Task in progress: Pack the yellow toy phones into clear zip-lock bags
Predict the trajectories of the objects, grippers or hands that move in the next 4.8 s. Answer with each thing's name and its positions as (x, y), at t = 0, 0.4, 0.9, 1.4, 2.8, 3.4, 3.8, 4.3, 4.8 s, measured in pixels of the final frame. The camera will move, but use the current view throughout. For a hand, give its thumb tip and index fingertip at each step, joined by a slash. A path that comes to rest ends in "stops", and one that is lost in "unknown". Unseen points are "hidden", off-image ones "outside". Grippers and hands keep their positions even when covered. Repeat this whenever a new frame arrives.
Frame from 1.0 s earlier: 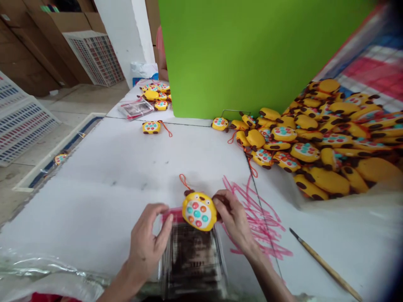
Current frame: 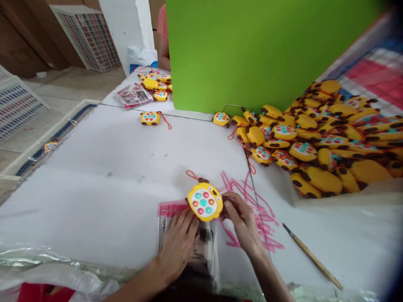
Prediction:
yellow toy phone: (205, 201) (207, 204) (201, 263) (195, 222) (191, 245) (187, 250) (191, 271) (189, 270) (190, 265)
clear zip-lock bag: (189, 243) (189, 245) (186, 248) (188, 250) (186, 254) (183, 257) (184, 265) (185, 264) (188, 257)
left hand: (194, 233)/(198, 223) (185, 235)/(192, 220) (184, 234)/(191, 221) (190, 233)/(196, 231) (177, 216)/(178, 224) (175, 218)/(177, 225) (175, 220)/(176, 228) (176, 228)/(183, 227) (172, 227)/(175, 232)
right hand: (225, 201)/(221, 198) (228, 202)/(224, 200) (216, 240)/(212, 244) (218, 221)/(211, 219) (202, 231)/(193, 229) (195, 251)/(192, 247) (193, 246)/(191, 251) (179, 229)/(177, 231) (233, 209)/(229, 211)

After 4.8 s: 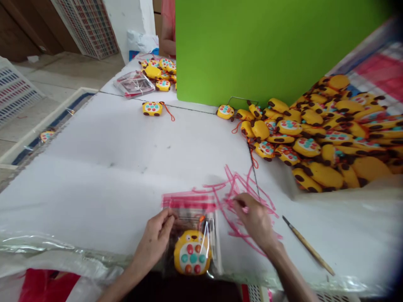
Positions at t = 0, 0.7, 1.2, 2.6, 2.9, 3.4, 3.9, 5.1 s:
yellow toy phone: (192, 253) (189, 250) (191, 252) (53, 125) (54, 119) stops
yellow toy phone: (152, 108) (152, 108) (152, 108) (152, 108) (152, 108) (154, 109) (181, 161) (202, 194)
clear zip-lock bag: (191, 245) (188, 242) (189, 244) (48, 131) (55, 120) stops
clear zip-lock bag: hidden hidden hidden (187, 210) (187, 210) (187, 210) (187, 210) (193, 234)
left hand: (176, 217)/(179, 221) (177, 218)/(175, 220) (178, 218)/(177, 221) outside (134, 130)/(132, 127) (151, 103)/(146, 104) (181, 158)/(177, 150) (195, 220)/(200, 214)
right hand: (236, 201)/(233, 203) (231, 214)/(227, 215) (225, 211)/(221, 212) unknown

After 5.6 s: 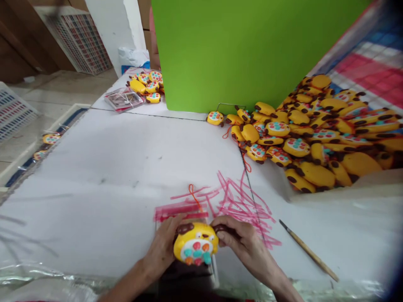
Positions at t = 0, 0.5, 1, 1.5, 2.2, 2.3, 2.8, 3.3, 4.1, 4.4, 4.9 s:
yellow toy phone: (196, 243) (182, 239) (182, 220) (184, 232) (183, 269) (184, 266) (183, 269) (184, 260) (183, 262) (183, 264) (146, 254)
clear zip-lock bag: (187, 250) (186, 256) (186, 250) (184, 251) (184, 260) (184, 256) (185, 261) (185, 251) (183, 255) (185, 258) (161, 242)
left hand: (185, 234)/(188, 219) (188, 236)/(193, 230) (188, 244)/(195, 241) (168, 219)/(171, 227) (169, 217)/(171, 223) (171, 219)/(174, 222) (174, 227)/(181, 232) (167, 226)/(169, 229) (168, 230)/(169, 233) (162, 230)/(164, 229) (135, 227)/(130, 232)
right hand: (216, 232)/(210, 230) (207, 231)/(202, 231) (206, 223)/(200, 218) (207, 225)/(201, 227) (194, 241)/(199, 250) (194, 237)/(198, 245) (176, 223)/(174, 229) (266, 224)/(268, 228) (202, 224)/(202, 219) (203, 227)/(204, 230) (210, 231)/(209, 238)

